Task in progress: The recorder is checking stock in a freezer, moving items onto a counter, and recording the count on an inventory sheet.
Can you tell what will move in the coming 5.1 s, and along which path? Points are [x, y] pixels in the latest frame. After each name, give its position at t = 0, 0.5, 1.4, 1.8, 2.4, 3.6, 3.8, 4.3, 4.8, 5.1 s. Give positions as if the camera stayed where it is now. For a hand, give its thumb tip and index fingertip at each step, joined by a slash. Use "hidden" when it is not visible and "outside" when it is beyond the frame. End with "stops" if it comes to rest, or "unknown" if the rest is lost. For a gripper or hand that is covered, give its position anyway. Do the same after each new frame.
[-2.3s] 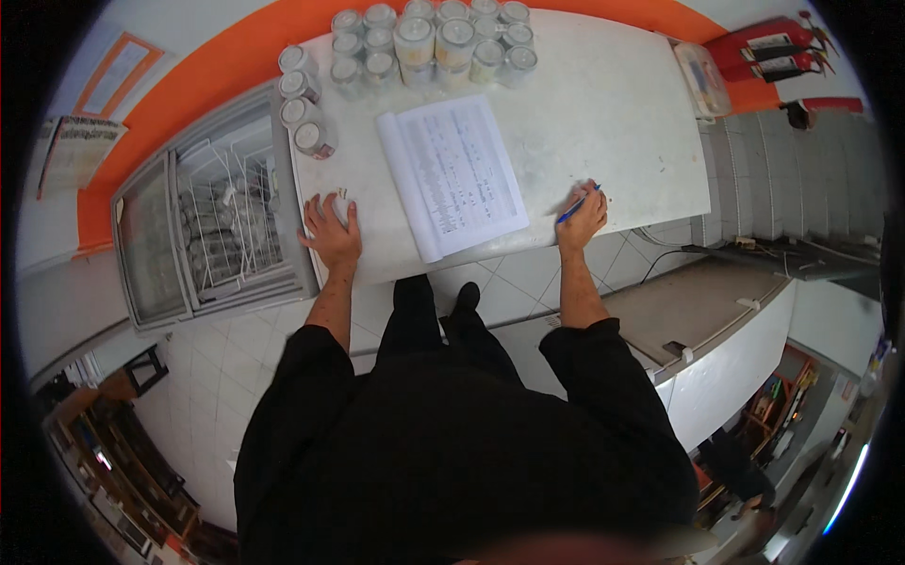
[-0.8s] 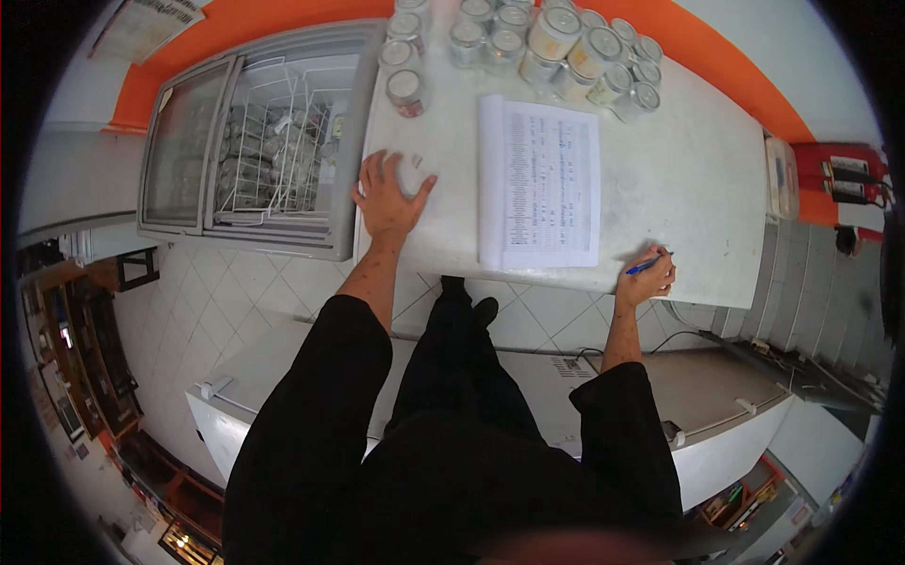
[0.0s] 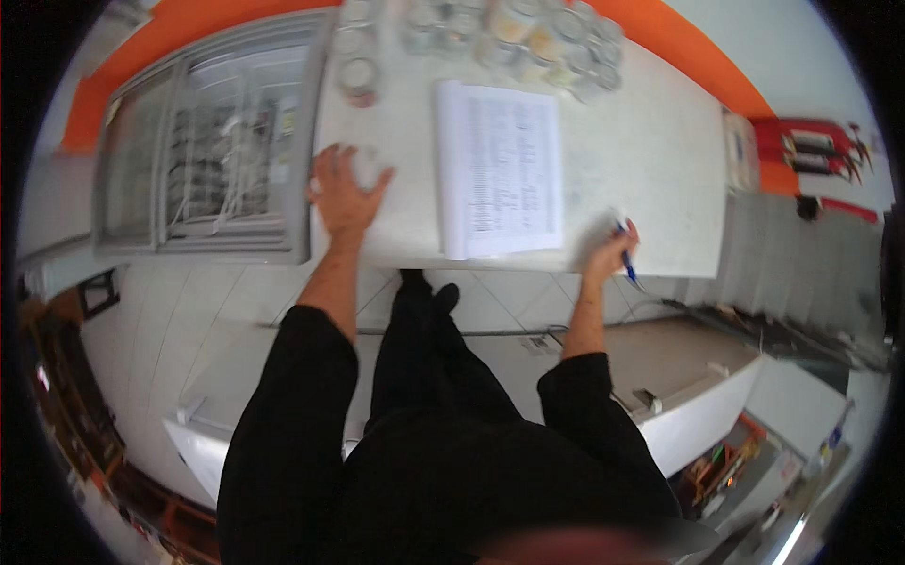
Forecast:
blue pen: [625, 254] [585, 196] [610, 214] [595, 234] [588, 227] [587, 218] [586, 219] [586, 217] [601, 252] [461, 191]
right hand: [629, 231]/[626, 219] [563, 165]/[563, 188] [606, 186]/[598, 194] [602, 209]/[612, 207] [596, 204]/[604, 205] [589, 199]/[599, 198] [590, 200]/[599, 199] [590, 199]/[601, 194] [608, 224]/[609, 217] [472, 207]/[486, 187]

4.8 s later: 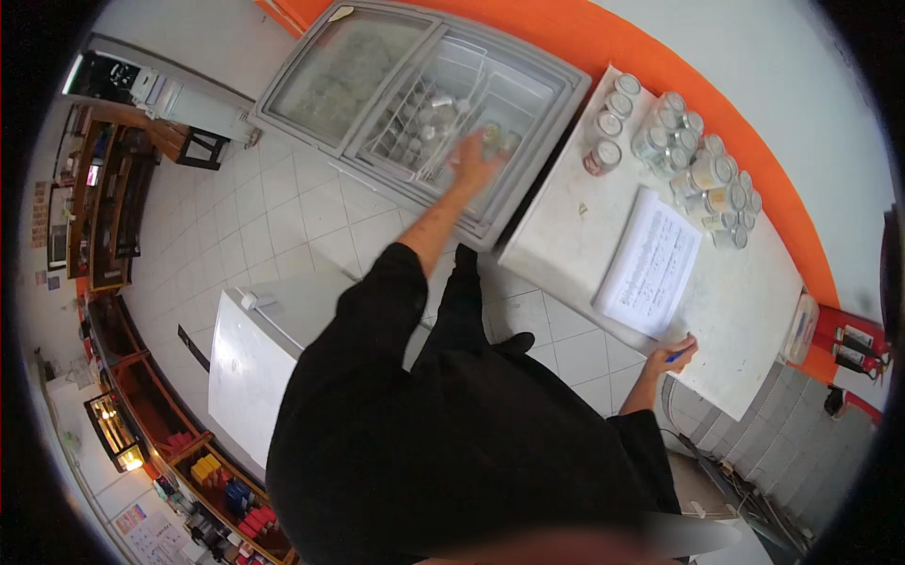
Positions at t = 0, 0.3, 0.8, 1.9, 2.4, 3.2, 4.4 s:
blue pen: [677, 353] [612, 265] [609, 244] stops
left hand: [503, 156]/[483, 132] [386, 147]/[359, 129] [379, 151]/[352, 136] [358, 102]/[351, 92] [358, 108]/[348, 95] stops
right hand: [690, 335]/[691, 332] [612, 280]/[626, 272] [598, 159]/[648, 158] [439, 139]/[449, 123] [438, 148]/[430, 137] [452, 137]/[466, 120] [418, 159]/[427, 154]

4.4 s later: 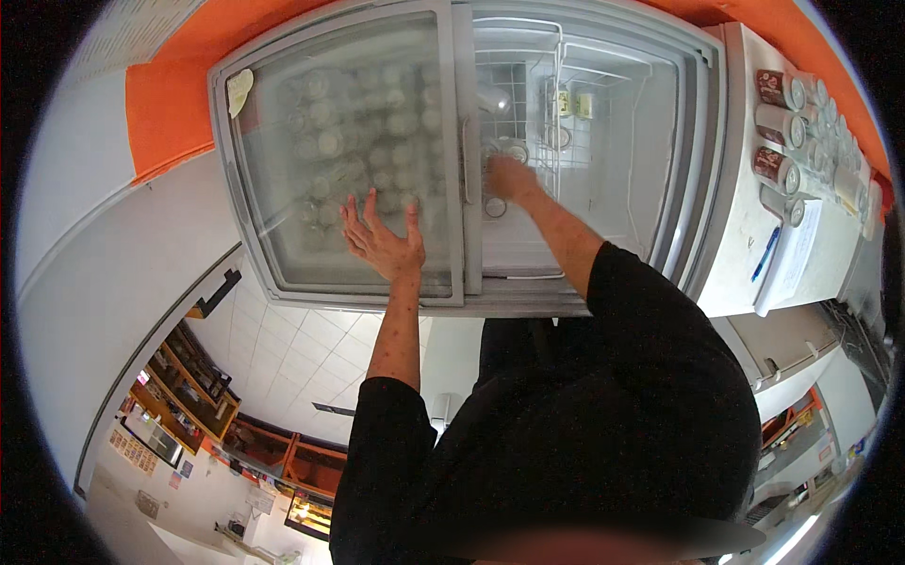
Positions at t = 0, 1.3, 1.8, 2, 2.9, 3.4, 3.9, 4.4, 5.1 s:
red and silver can: [782, 205] [782, 205] [762, 179] [766, 184] [742, 208] hidden hidden hidden hidden
red and silver can: [776, 169] [776, 169] [769, 160] [773, 158] [745, 158] hidden hidden hidden hidden
left hand: [413, 203]/[372, 190] [407, 191]/[369, 179] [396, 191]/[360, 181] [401, 188]/[364, 178] [407, 193]/[370, 182] [414, 199]/[376, 187] [421, 191]/[381, 178] [409, 195]/[369, 182] [422, 187]/[384, 173]
right hand: [493, 176]/[494, 159] [501, 196]/[512, 187] [762, 165]/[792, 158] [760, 168]/[788, 158] [746, 172]/[754, 146] [490, 111]/[480, 81] [510, 100]/[527, 70] [504, 132]/[505, 114] [519, 100]/[530, 71]

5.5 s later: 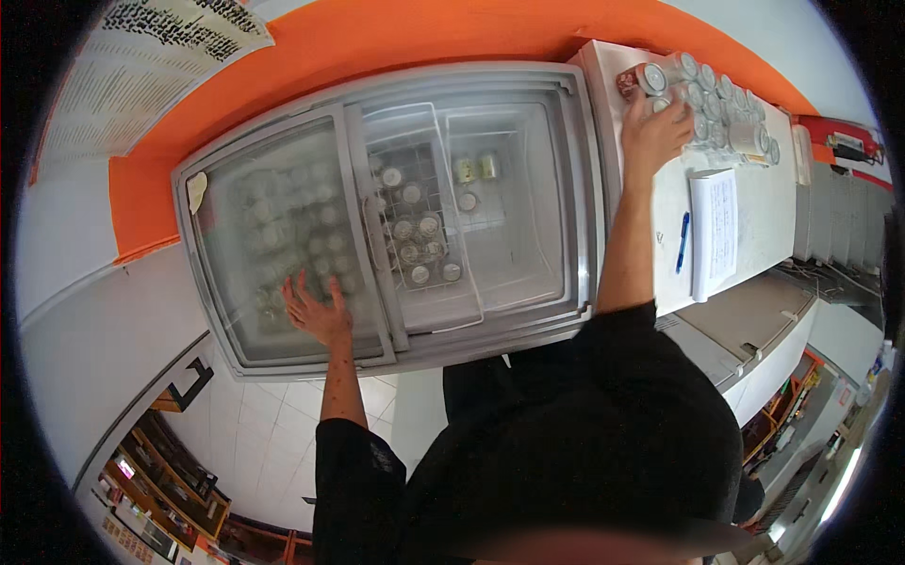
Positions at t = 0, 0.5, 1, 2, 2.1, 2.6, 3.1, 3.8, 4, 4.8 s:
red and silver can: [652, 109] [651, 117] [426, 232] hidden hidden hidden hidden hidden hidden hidden
red and silver can: [641, 81] [650, 83] [400, 206] hidden hidden [386, 176] stops
shrink-wrapped six-pack of cans: [693, 96] [693, 96] [693, 96] [693, 96] [693, 96] [693, 96] [678, 91] [550, 243] [502, 256] [459, 238]
left hand: [333, 277]/[302, 271] [332, 272]/[301, 268] [337, 275]/[305, 270] [342, 276]/[308, 270] [340, 278]/[307, 273] [329, 285]/[299, 281] [335, 272]/[307, 269] [413, 299]/[375, 288] [415, 304]/[376, 295] unknown
right hand: [624, 91]/[672, 94] [639, 83]/[672, 67] [405, 224]/[399, 183] [424, 172]/[428, 152] [422, 170]/[422, 154] [437, 169]/[450, 141] [702, 102]/[677, 95] [590, 231]/[562, 232] [512, 235]/[504, 249] [464, 249]/[468, 252]

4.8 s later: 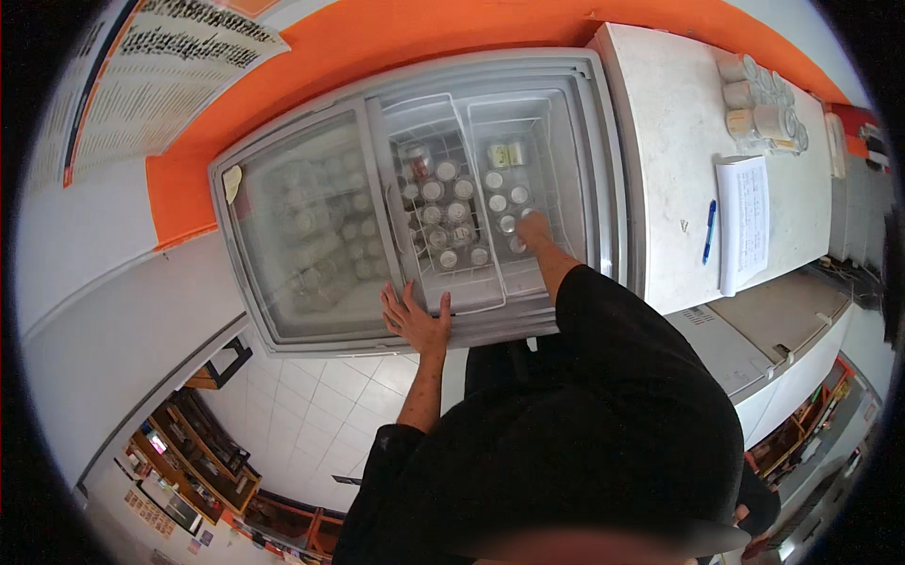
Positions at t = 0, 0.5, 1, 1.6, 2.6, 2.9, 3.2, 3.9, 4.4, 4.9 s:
shrink-wrapped six-pack of cans: [511, 215] [534, 219] stops
green and silver can: [498, 155] [498, 155] [516, 136] [514, 134] [511, 127] stops
green and silver can: [516, 153] [516, 153] [516, 153] [516, 153] [516, 153] [516, 153] [516, 153] [539, 142] [536, 141] [531, 139]
silver-topped can: [493, 179] [493, 179] [493, 179] hidden [519, 158] [515, 154] stops
right hand: [516, 226]/[520, 229] [510, 169]/[521, 156] [509, 150]/[532, 135] [504, 152]/[526, 135] [514, 173]/[530, 149] [505, 158]/[527, 133] [505, 157]/[522, 137] [531, 148]/[553, 148] [526, 153]/[546, 138] [514, 218]/[526, 186]

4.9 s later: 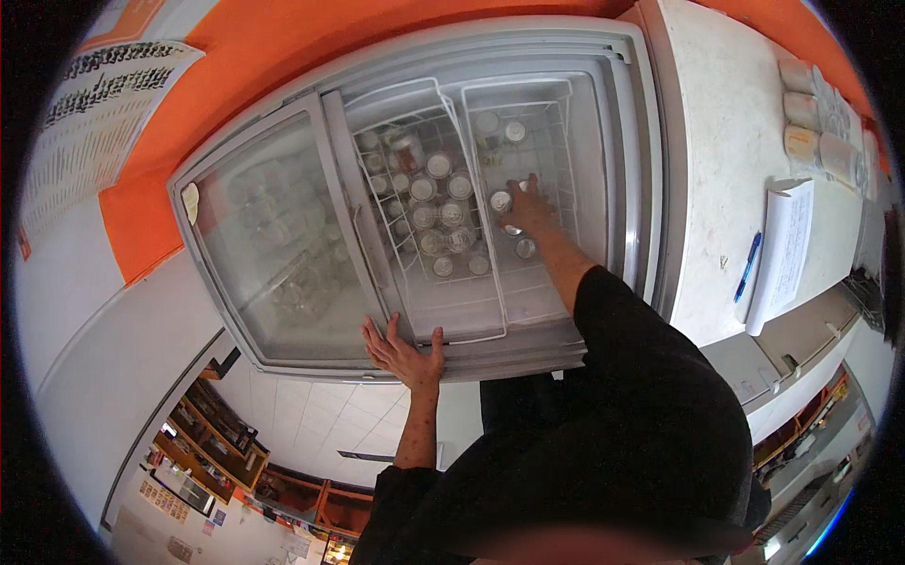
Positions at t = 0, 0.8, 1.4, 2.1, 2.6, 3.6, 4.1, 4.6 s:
shrink-wrapped pack of green and silver cans: hidden [852, 154] [852, 154] [852, 154] [852, 154] [847, 136] hidden [541, 223]
yellow and silver can: [840, 155] [840, 155] [833, 139] [724, 121] [744, 149] stops
yellow and silver can: hidden hidden [854, 149] [757, 134] [769, 154] stops
left hand: [437, 327]/[393, 316] [427, 315]/[385, 305] [422, 302]/[382, 294] [416, 306]/[376, 298] [414, 314]/[381, 310] [443, 350]/[418, 351] [431, 388]/[414, 391] [434, 433]/[422, 436]
right hand: [500, 222]/[513, 184] [726, 157]/[768, 154] [823, 141]/[843, 116] [706, 142]/[726, 98] [849, 144]/[849, 154] [865, 149]/[849, 137] unknown

